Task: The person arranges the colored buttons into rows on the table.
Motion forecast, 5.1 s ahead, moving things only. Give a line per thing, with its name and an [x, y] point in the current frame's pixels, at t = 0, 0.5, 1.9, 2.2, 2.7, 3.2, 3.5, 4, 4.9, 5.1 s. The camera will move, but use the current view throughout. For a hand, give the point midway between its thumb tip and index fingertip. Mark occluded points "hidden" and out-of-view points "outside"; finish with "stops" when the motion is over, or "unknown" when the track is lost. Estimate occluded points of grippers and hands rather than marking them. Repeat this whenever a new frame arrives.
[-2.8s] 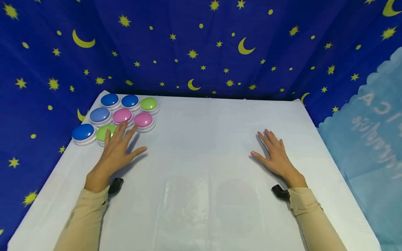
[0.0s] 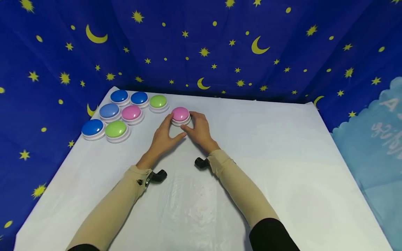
green button: [117, 130] [117, 130] [117, 130] [117, 130] [117, 130] [116, 130] [120, 134] [156, 142] [216, 124] [218, 119]
left hand: [177, 123] [178, 119] [154, 152] [131, 152] [104, 140] [104, 136] [108, 141] [145, 150] [205, 133] [210, 127]
right hand: [184, 118] [187, 115] [175, 138] [154, 141] [131, 136] [122, 132] [126, 136] [162, 145] [218, 127] [222, 122]

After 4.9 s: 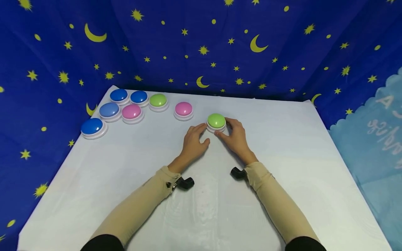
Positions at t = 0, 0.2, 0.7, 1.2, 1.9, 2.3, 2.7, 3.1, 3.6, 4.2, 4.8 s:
green button: [216, 122] [218, 117] stops
pink button: [132, 113] [132, 113] [132, 113] [132, 113] [132, 113] [132, 113] [132, 113] [130, 113] [142, 123] [183, 137] [234, 135]
left hand: [206, 131] [210, 126] [209, 122] [207, 127] [163, 148] [130, 132] [119, 119] [121, 119] [131, 128] [174, 145] [223, 146]
right hand: [218, 125] [222, 121] [221, 117] [225, 122] [194, 144] [159, 135] [138, 120] [137, 117] [150, 130] [191, 147] [238, 140]

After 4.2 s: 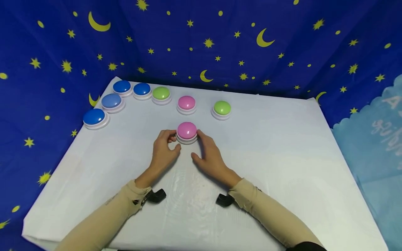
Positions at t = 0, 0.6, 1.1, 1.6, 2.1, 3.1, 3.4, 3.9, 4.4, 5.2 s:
pink button: [187, 132] [237, 131] [256, 119] [260, 114] stops
green button: [161, 95] [161, 95] [161, 95] [161, 95] [161, 95] [161, 95] [161, 95] [161, 95] [160, 95] [159, 110]
left hand: [176, 139] [226, 142] [247, 129] [251, 123] [251, 124] [198, 147] [168, 132] [146, 108] [150, 101] [147, 116]
right hand: [194, 142] [242, 136] [259, 123] [264, 118] [265, 120] [212, 146] [184, 139] [161, 112] [160, 102] [160, 120]

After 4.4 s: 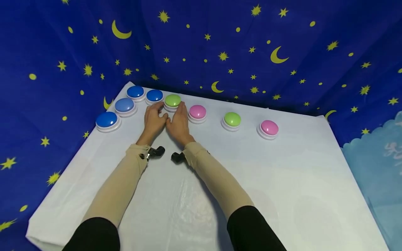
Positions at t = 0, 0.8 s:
green button: [173, 102] [171, 117]
left hand: [163, 108] [160, 122]
right hand: [173, 109] [173, 127]

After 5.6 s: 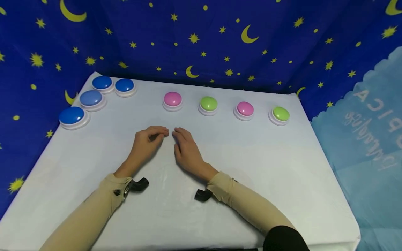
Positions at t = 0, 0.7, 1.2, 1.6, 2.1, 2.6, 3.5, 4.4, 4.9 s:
dark blue button: [125, 86] [125, 86] [124, 88] [125, 96] [140, 121] [165, 134] [168, 135] stops
left hand: [164, 134] [119, 99] [115, 93] [118, 101] [129, 126] [150, 139] [148, 140] [94, 137] [55, 127]
right hand: [174, 138] [139, 101] [131, 91] [132, 101] [146, 129] [172, 140] [179, 133] [110, 142] [88, 126]

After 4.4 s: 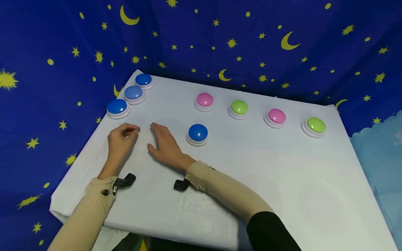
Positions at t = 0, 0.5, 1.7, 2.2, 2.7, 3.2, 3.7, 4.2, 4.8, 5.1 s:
dark blue button: [117, 108] [117, 108] [140, 137] [170, 157] [210, 163] [237, 150] [240, 144] stops
left hand: [135, 128] [104, 117] [128, 141] [159, 161] [198, 167] [226, 154] [228, 146] [226, 156] [198, 174] [183, 160]
right hand: [148, 134] [130, 118] [147, 144] [180, 163] [213, 164] [240, 153] [244, 146] [247, 150] [224, 168] [203, 163]

